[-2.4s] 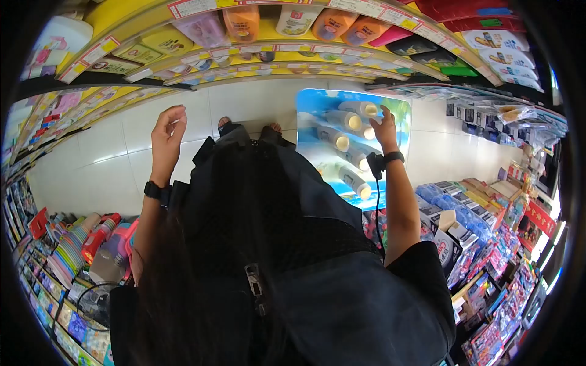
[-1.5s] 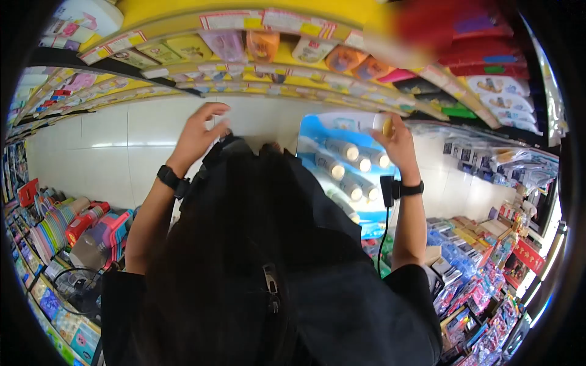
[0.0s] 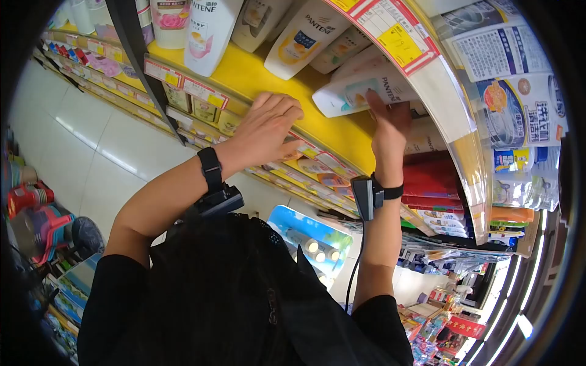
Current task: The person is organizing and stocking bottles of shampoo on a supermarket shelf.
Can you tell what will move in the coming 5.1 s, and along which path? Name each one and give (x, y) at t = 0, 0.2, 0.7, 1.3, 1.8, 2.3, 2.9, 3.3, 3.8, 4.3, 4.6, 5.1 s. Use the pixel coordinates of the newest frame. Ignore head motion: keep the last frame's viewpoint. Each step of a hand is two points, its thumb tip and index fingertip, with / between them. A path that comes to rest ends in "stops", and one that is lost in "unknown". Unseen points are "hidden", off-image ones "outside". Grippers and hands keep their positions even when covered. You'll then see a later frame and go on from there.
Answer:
white Pantene bottle with green label: (359, 94) (350, 78) (342, 68) (343, 65) (341, 69) stops
white Pantene bottle with light blue and gold label: (307, 242) (307, 242) (307, 242) (307, 242) (307, 242) (307, 242) (307, 242) (307, 242) (307, 242) (311, 239) (331, 244) (359, 240)
left hand: (298, 142)/(300, 116) (297, 146)/(301, 115) (297, 148)/(303, 114) (297, 147)/(307, 110) (296, 146)/(306, 112) (295, 143)/(307, 112) (294, 139)/(311, 110) (294, 140)/(312, 106) (293, 137)/(312, 106) (295, 138)/(312, 108) (300, 151)/(321, 113) (316, 258)/(322, 216)
right hand: (369, 94)/(382, 82) (360, 75)/(371, 65) (346, 68)/(354, 58) (327, 80)/(341, 65) (334, 99)/(349, 84) (378, 194)/(379, 188) (328, 247)/(337, 240) (308, 251)/(320, 238) (308, 253)/(319, 240) (313, 246)/(324, 237) (339, 250)/(350, 234) (389, 233)/(403, 197)

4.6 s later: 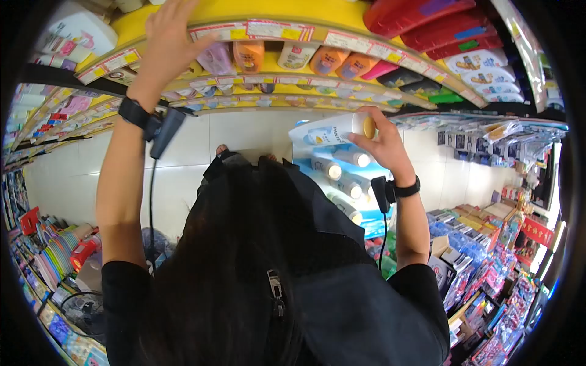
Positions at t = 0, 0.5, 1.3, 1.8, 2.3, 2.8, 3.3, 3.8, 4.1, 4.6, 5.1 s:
white Pantene bottle with light blue and gold label: (331, 131) (271, 71) outside outside outside outside outside stops
left hand: (212, 38)/outside (269, 145)/(266, 87) (196, 118)/(187, 88) (179, 146)/(179, 136) (183, 143)/(185, 136) (192, 138)/(193, 131) (189, 122)/(185, 112) (200, 63)/(188, 28) (206, 57)/(193, 21) (203, 60)/(195, 20) (202, 61)/(197, 19)
right hand: (351, 137)/(360, 112) (318, 30)/outside outside outside outside outside outside (362, 108)/(366, 97) (366, 137)/(375, 120) (360, 163)/(371, 143) (358, 168)/(365, 149)

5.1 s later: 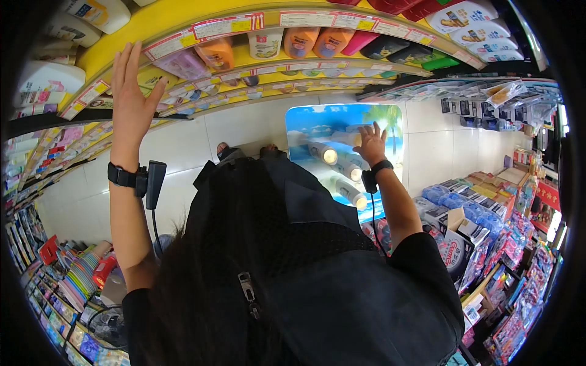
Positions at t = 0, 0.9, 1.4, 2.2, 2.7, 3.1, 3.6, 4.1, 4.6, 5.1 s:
white Pantene bottle with pink label: (348, 138) (345, 132) (296, 103) (125, 78) outside outside outside outside outside outside
left hand: (160, 77)/(141, 41) (159, 80)/(140, 42) (228, 109)/(212, 51) (208, 124)/(191, 62) (145, 55)/(127, 37) (162, 64)/(137, 35) stops
right hand: (356, 149)/(360, 127) (355, 140)/(362, 124) (347, 112)/(357, 65) (166, 81)/(183, 14) outside outside outside outside outside outside

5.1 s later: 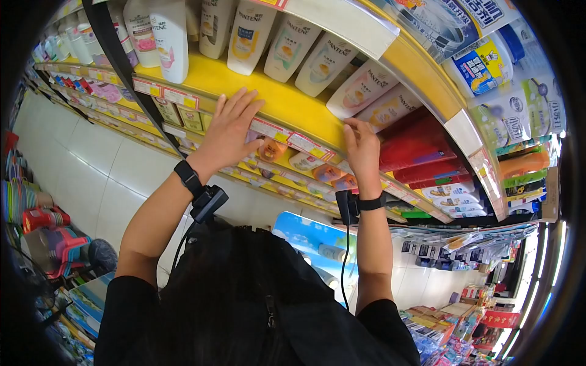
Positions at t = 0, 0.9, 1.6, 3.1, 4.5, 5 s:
white Pantene bottle with blue label: (332, 253) (332, 253) (338, 252) (324, 111) (302, 68) (299, 72)
right hand: (348, 127)/(348, 124) (370, 230)/(371, 226) (334, 259)/(350, 249) (363, 143)/(395, 111) (334, 66)/(345, 54) (321, 57)/(349, 54)

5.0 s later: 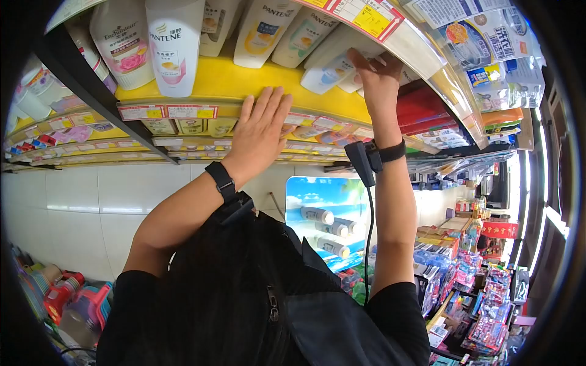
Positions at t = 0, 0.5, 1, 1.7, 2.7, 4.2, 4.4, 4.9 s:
white Pantene bottle with blue label: (335, 69) (332, 68) (334, 72) hidden hidden (319, 79) stops
white Pantene bottle with gray label: (317, 215) (317, 215) (317, 215) (317, 215) (323, 212) (245, 63) (237, 54) (219, 39)
right hand: (351, 52)/(370, 45) (340, 43)/(381, 35) (346, 51)/(382, 41) (362, 213)/(370, 207) (338, 215)/(343, 208) (265, 75)/(286, 23) (253, 51)/(276, 7) (233, 10)/outside

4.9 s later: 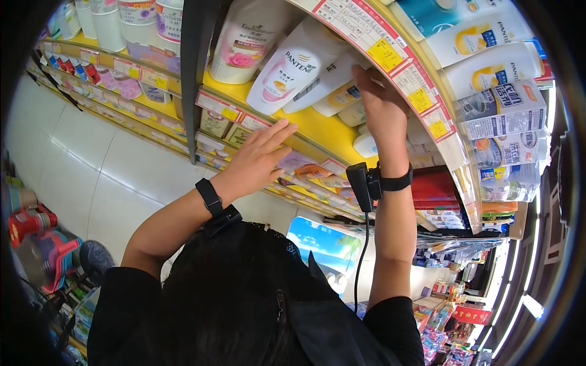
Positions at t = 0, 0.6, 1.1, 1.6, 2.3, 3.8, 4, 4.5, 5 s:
white Pantene bottle with teal label: (330, 273) (330, 273) (330, 273) (330, 273) (330, 273) (362, 222) (372, 201) (369, 143) (357, 117)
left hand: (279, 172)/(289, 151) (280, 172)/(289, 151) (278, 172)/(291, 152) (283, 164)/(297, 146) (287, 157)/(291, 143) (285, 158)/(290, 149) (286, 162)/(290, 153) (285, 164)/(287, 155) unknown
right hand: (352, 73)/(360, 65) (349, 70)/(360, 57) (370, 128)/(385, 110) (376, 236)/(377, 232) (331, 283)/(338, 284) (398, 230)/(400, 219) (411, 215)/(418, 198) (395, 165)/(418, 143) (384, 126)/(400, 109)

